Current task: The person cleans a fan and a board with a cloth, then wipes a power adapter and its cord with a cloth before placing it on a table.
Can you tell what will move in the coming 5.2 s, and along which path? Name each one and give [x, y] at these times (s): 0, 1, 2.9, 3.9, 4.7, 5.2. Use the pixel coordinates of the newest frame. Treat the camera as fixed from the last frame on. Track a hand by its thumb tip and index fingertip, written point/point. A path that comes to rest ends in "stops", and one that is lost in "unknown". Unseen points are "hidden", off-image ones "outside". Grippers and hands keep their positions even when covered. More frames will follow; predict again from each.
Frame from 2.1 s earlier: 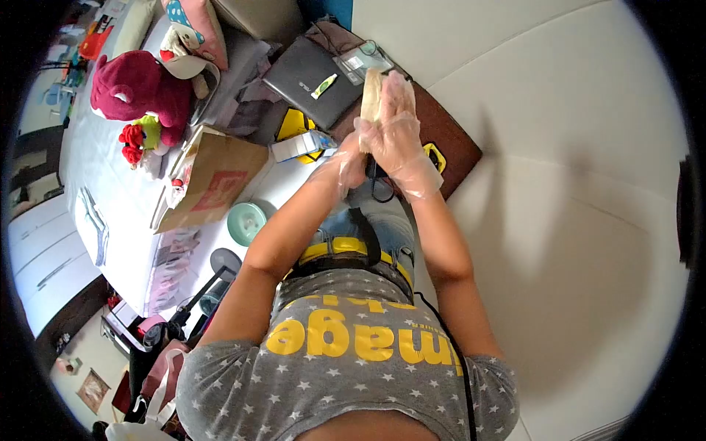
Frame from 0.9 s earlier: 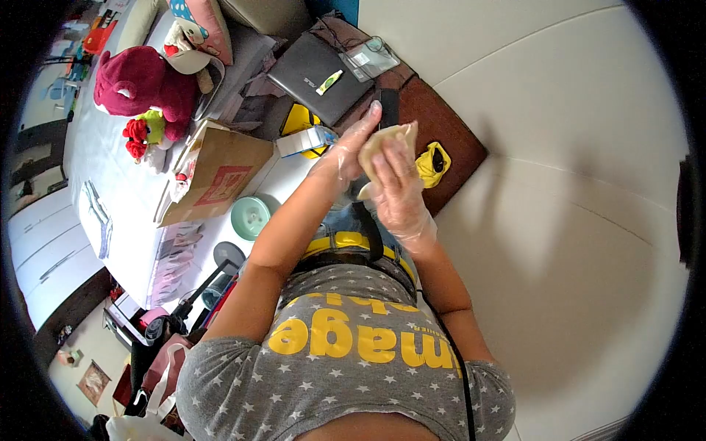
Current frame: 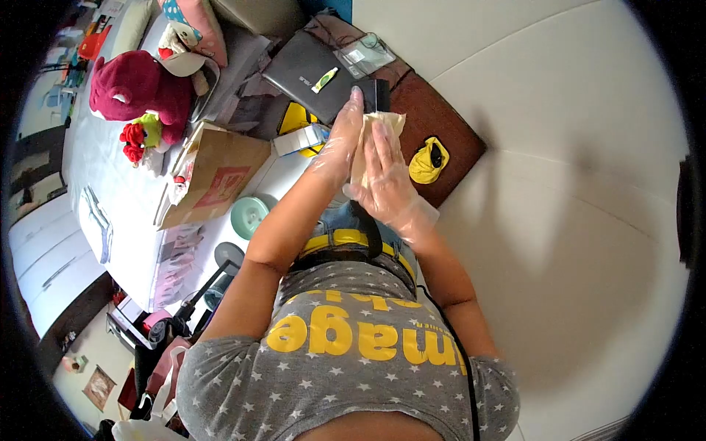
black power adapter with cord: [375, 101] [394, 110] [371, 120] [362, 104] [361, 107] [344, 108]
beige wiping cloth: [375, 141] [394, 148] [397, 167] [366, 157] [394, 155] [374, 148]
left hand: [357, 92]/[385, 114] [359, 92]/[390, 101] [347, 102]/[384, 102] [352, 91]/[374, 90] [352, 96]/[374, 93] [332, 93]/[359, 94]
right hand: [346, 186]/[371, 132] [399, 149]/[409, 126] [399, 141]/[396, 133] [387, 145]/[381, 143] [402, 140]/[386, 145] [405, 148]/[401, 139]

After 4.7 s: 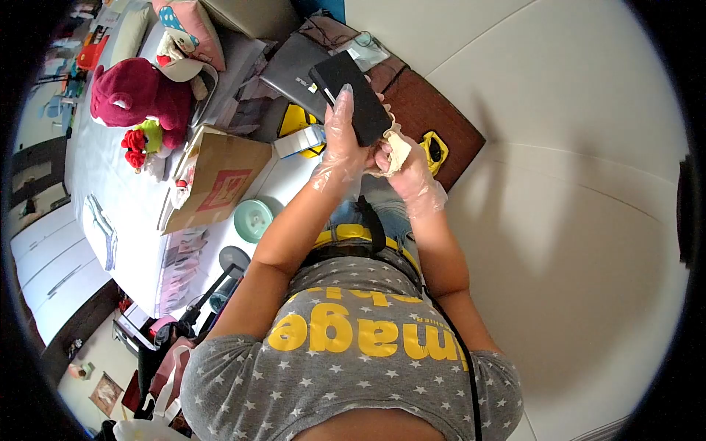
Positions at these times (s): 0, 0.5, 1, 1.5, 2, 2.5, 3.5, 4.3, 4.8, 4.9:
black power adapter with cord: [352, 98] [336, 101] [335, 99] [331, 106] [304, 106] [238, 144] [273, 128] [264, 165] [268, 154] [272, 154]
beige wiping cloth: [393, 151] [374, 146] [405, 148] [372, 143] [386, 144] [388, 126] [349, 152] stops
left hand: [342, 88]/[365, 84] [323, 87]/[350, 86] [315, 86]/[344, 83] [311, 91]/[336, 92] [282, 90]/[304, 86] [217, 136]/[233, 125] [256, 120]/[275, 110] [253, 163]/[264, 157] [262, 152]/[268, 149] [266, 152]/[273, 150]
right hand: [395, 129]/[379, 136] [398, 137]/[394, 129] [416, 139]/[410, 133] [377, 138]/[381, 143] [382, 135]/[390, 129] [392, 110]/[392, 121] [422, 119]/[413, 126] [339, 178]/[338, 177] [339, 149]/[342, 143] [341, 146]/[345, 141]

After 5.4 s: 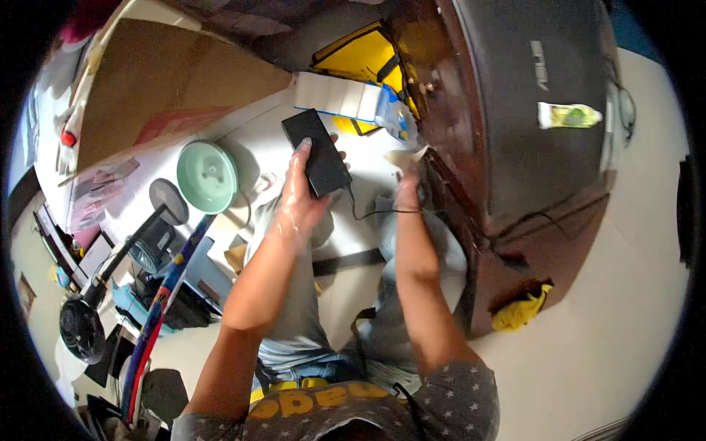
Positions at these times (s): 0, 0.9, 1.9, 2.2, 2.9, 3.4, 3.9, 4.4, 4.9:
black power adapter with cord: [318, 153] [270, 314] [225, 288] [220, 299] [515, 350] [553, 294] [551, 276] [544, 278] [544, 278]
beige wiping cloth: [405, 158] [337, 183] [272, 186] stops
left hand: [307, 143]/[325, 141] [252, 325]/[264, 312] [206, 296]/[215, 283] [199, 309]/[209, 297] [506, 411]/[494, 353] [406, 339]/[405, 356] [463, 340]/[445, 362] [443, 343]/[449, 330] unknown
right hand: [408, 165]/[412, 159] [294, 260]/[288, 247] [254, 233]/[255, 228] [242, 255]/[248, 246] [473, 405]/[516, 364] [541, 306]/[543, 310] [541, 286]/[545, 296] [566, 321]/[579, 315] unknown

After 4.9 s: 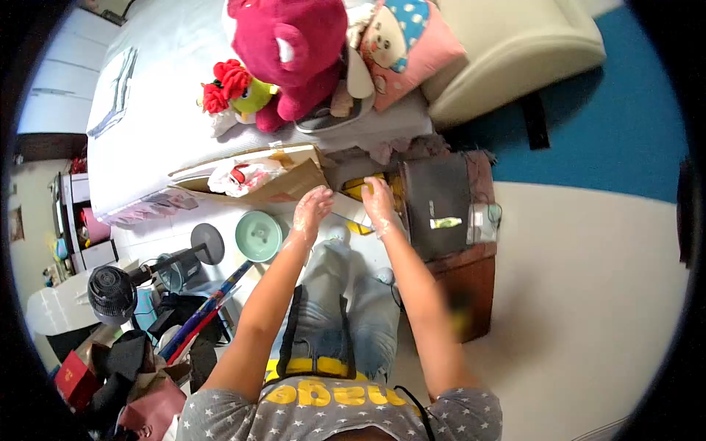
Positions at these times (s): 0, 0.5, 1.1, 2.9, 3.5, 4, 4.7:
beige wiping cloth: hidden hidden hidden [397, 209] [389, 256] [426, 329] [453, 316]
beige tissue roll: [342, 101] [341, 98] [340, 96] [327, 185] [358, 107] stops
left hand: [320, 193]/[324, 189] [268, 195]/[274, 192] [277, 206]/[284, 205] [327, 204]/[332, 183] [348, 158]/[336, 144] [423, 272]/[423, 272] [418, 299]/[417, 298]
right hand: [365, 188]/[368, 179] [331, 100]/[345, 102] [327, 90]/[337, 92] [402, 203]/[398, 206] [391, 253]/[399, 249] [428, 329]/[431, 328] [451, 308]/[460, 315]

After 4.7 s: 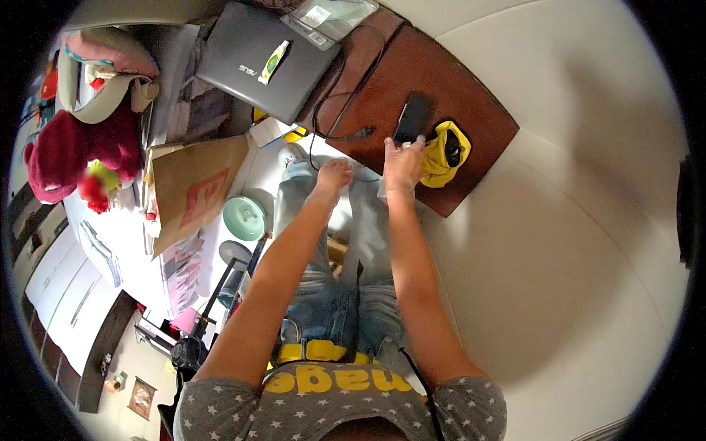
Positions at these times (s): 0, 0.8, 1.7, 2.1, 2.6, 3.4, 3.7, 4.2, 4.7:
black power adapter with cord: [411, 120] [414, 167] [315, 240] [277, 273] [292, 234] [252, 238] [240, 239] [266, 206] [288, 207]
beige wiping cloth: [404, 147] [374, 219] [358, 249] [341, 222] [293, 213] [327, 157] [341, 127] [306, 161] [310, 151]
left hand: [343, 161]/[346, 160] [337, 177]/[377, 192] [279, 225]/[294, 205] [274, 264]/[291, 252] [282, 250]/[288, 227] [250, 254]/[255, 244] [233, 248]/[236, 236] [231, 198]/[237, 170] [295, 199]/[301, 173]
right hand: [387, 140]/[418, 138] [386, 187]/[391, 174] [349, 231]/[353, 219] [344, 215]/[345, 207] [313, 191]/[294, 190] [327, 139]/[320, 154] [340, 111]/[335, 116] [314, 137]/[300, 146] [313, 128]/[302, 132]

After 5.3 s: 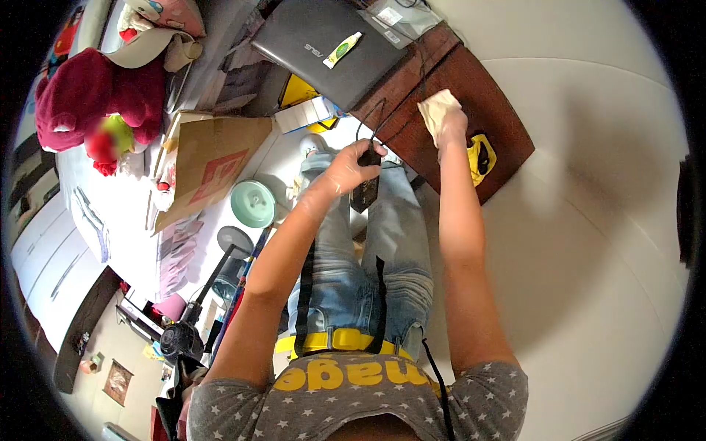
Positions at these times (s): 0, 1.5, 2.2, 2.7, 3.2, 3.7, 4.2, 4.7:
black power adapter with cord: [366, 183] [370, 214] [370, 219] [366, 220] [365, 217] [364, 217] [379, 218] [378, 223]
beige wiping cloth: [437, 112] [420, 174] [426, 160] [403, 159] [406, 126] [415, 96] [438, 131] [417, 164]
left hand: [379, 172]/[380, 158] [379, 206]/[388, 191] [386, 214]/[402, 194] [387, 215]/[399, 192] [387, 210]/[400, 190] [383, 212]/[400, 194] [380, 205]/[403, 182] [373, 200]/[386, 183]
right hand: [449, 101]/[433, 100] [423, 151]/[411, 151] [446, 145]/[426, 137] [406, 152]/[397, 157] [411, 115]/[400, 122] [409, 80]/[405, 92] [447, 113]/[424, 119] [424, 149]/[412, 151]

